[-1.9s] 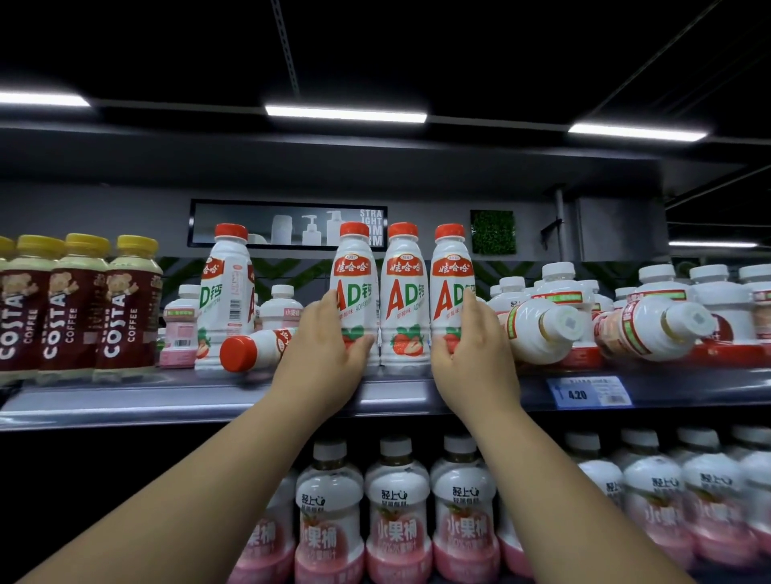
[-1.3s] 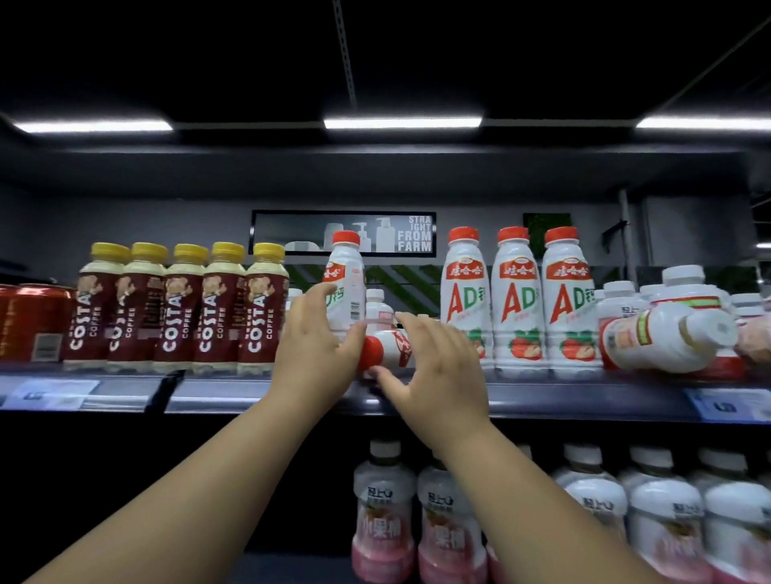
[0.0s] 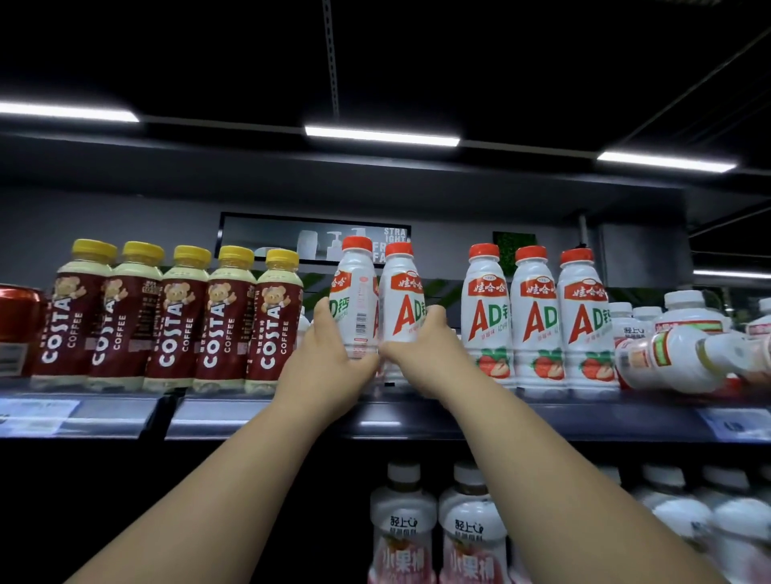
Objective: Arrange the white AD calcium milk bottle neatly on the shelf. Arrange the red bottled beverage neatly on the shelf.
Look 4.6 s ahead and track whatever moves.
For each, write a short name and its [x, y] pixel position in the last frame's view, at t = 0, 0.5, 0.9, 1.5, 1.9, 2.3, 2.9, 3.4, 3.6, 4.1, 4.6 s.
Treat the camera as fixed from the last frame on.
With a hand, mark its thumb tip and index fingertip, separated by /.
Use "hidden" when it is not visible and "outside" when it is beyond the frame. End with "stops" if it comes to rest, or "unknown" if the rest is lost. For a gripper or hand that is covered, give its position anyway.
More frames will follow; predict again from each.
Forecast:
white AD calcium milk bottle: [354, 303] [359, 308] [361, 307] [367, 310] [377, 312] [385, 311] [380, 310] [380, 310] [380, 310] [380, 310] hidden
white AD calcium milk bottle: [401, 307] [412, 309] [414, 309] [419, 312] [430, 314] [441, 315] [439, 315] [439, 315] [439, 315] [439, 315] hidden
left hand: [380, 350]/[333, 296] [370, 342]/[321, 291] [372, 342]/[337, 312] [389, 355]/[349, 325] [398, 360]/[360, 323] [410, 363]/[370, 322] [463, 386]/[439, 336] [689, 436]/[643, 374] outside/[738, 390] outside/[750, 405] outside
right hand: [379, 342]/[418, 323] [389, 351]/[441, 307] [391, 352]/[444, 314] [402, 354]/[441, 317] [425, 363]/[467, 327] [427, 365]/[506, 318] [496, 402]/[517, 343] [726, 452]/[714, 391] outside outside outside

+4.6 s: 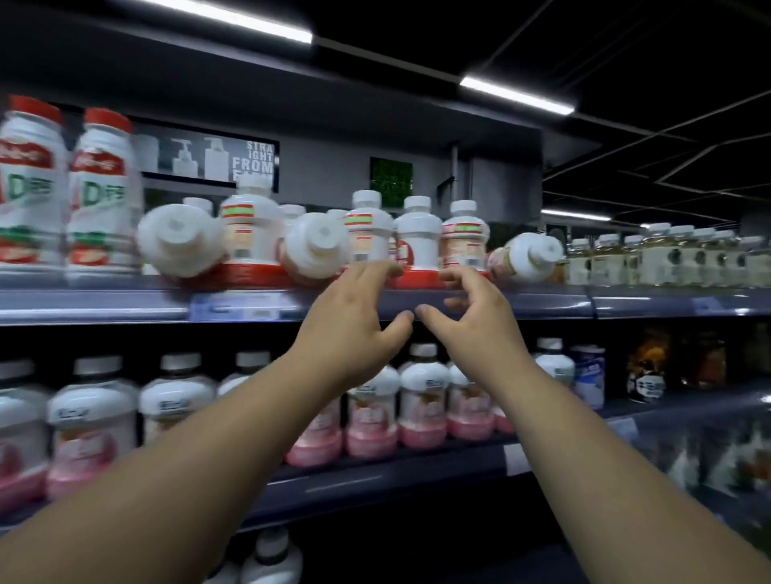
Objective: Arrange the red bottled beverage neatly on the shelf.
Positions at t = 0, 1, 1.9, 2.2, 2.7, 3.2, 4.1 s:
red and white apple juice bottle: [465, 242] [480, 241] [481, 249] [482, 248] [495, 247] stops
red and white apple juice bottle: [524, 259] [526, 253] [525, 251] [530, 251] [536, 250] stops
left hand: [410, 312]/[398, 270] [511, 271]/[496, 241] [519, 269]/[467, 228] [518, 273]/[463, 243] [531, 281]/[482, 258] [528, 278]/[482, 254] [398, 264]/[370, 215]
right hand: [419, 303]/[436, 273] [515, 273]/[536, 233] [523, 266]/[539, 235] [523, 272]/[538, 241] [531, 282]/[540, 241] [526, 281]/[552, 229] [410, 259]/[447, 211]

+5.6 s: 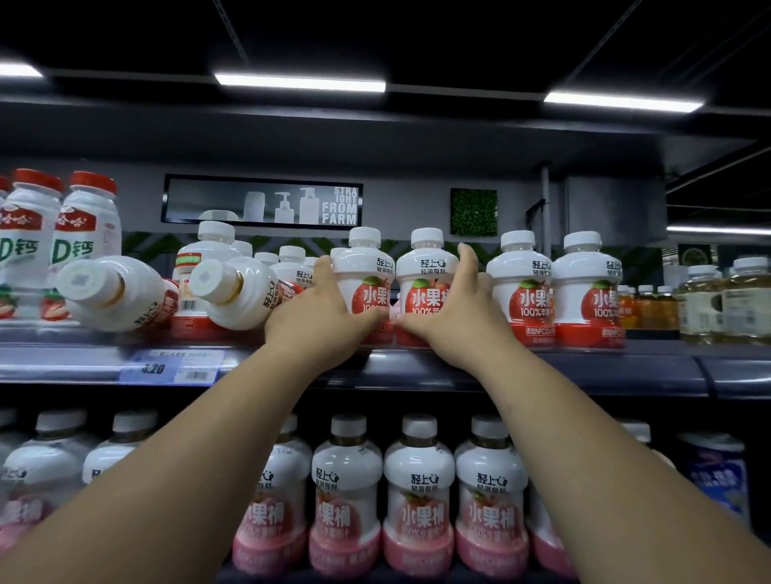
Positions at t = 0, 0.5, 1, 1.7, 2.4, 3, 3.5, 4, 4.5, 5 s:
red and white apple juice bottle: [207, 271] [207, 271] [207, 271] [207, 271] [207, 271] [207, 271] [208, 269] [223, 277] [230, 282] [230, 280]
red and white apple juice bottle: [240, 293] [240, 293] [240, 293] [240, 293] [240, 293] [259, 278] [295, 282] stops
red and white apple juice bottle: [363, 284] [367, 284] [372, 283] [395, 284] stops
red and white apple juice bottle: [426, 285] [431, 285] [436, 286] [461, 287] stops
left hand: [382, 302]/[324, 249] [390, 308]/[344, 273] [398, 312]/[346, 275] [407, 311]/[363, 272] [244, 347]/[233, 296] [202, 340]/[187, 277] [238, 321]/[213, 251] [239, 301]/[203, 231] [230, 302]/[179, 226] [240, 306]/[200, 261]
right hand: [393, 316]/[463, 242] [395, 314]/[465, 244] [412, 319]/[467, 240] [450, 347]/[491, 277] [283, 361]/[313, 289] [215, 308]/[248, 251] [250, 294]/[317, 241] [264, 302]/[319, 239] [247, 304]/[321, 245] [255, 304]/[319, 242]

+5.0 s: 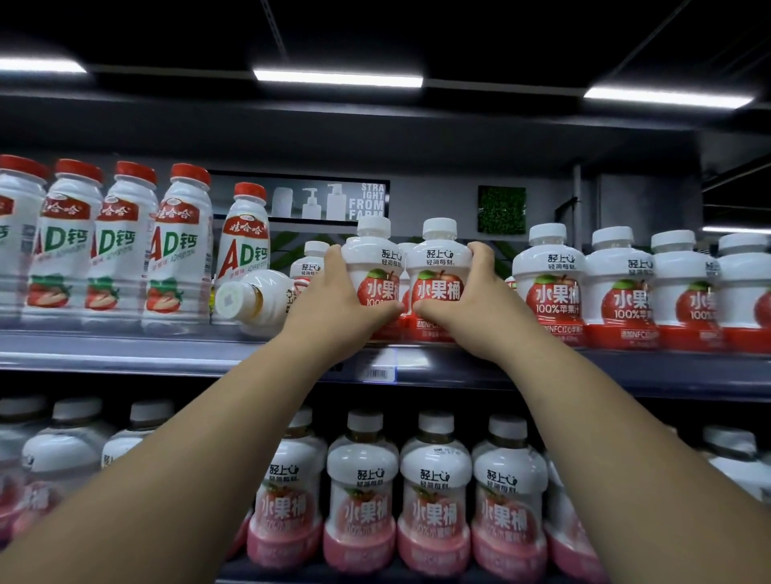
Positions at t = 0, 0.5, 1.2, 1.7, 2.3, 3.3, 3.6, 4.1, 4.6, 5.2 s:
red and white apple juice bottle: [259, 301] [259, 301] [259, 301] [259, 301] [259, 301] [302, 274] [299, 274] [353, 278] stops
red and white apple juice bottle: [372, 277] [378, 278] [417, 277] stops
red and white apple juice bottle: [438, 278] [445, 279] [488, 281] stops
left hand: [402, 304]/[352, 257] [401, 301]/[361, 273] [448, 308]/[397, 278] [461, 310]/[406, 239] [262, 346]/[220, 287] [267, 316]/[239, 249] [305, 304]/[274, 254] [359, 301]/[328, 252] [211, 286]/[181, 218] [189, 279]/[162, 215]
right hand: [417, 301]/[470, 240] [424, 301]/[476, 240] [506, 335]/[546, 274] [501, 350]/[532, 288] [296, 348]/[327, 280] [256, 281]/[302, 247] [297, 286]/[327, 220] [380, 304]/[420, 243] [225, 274]/[256, 218] [204, 291]/[265, 218]

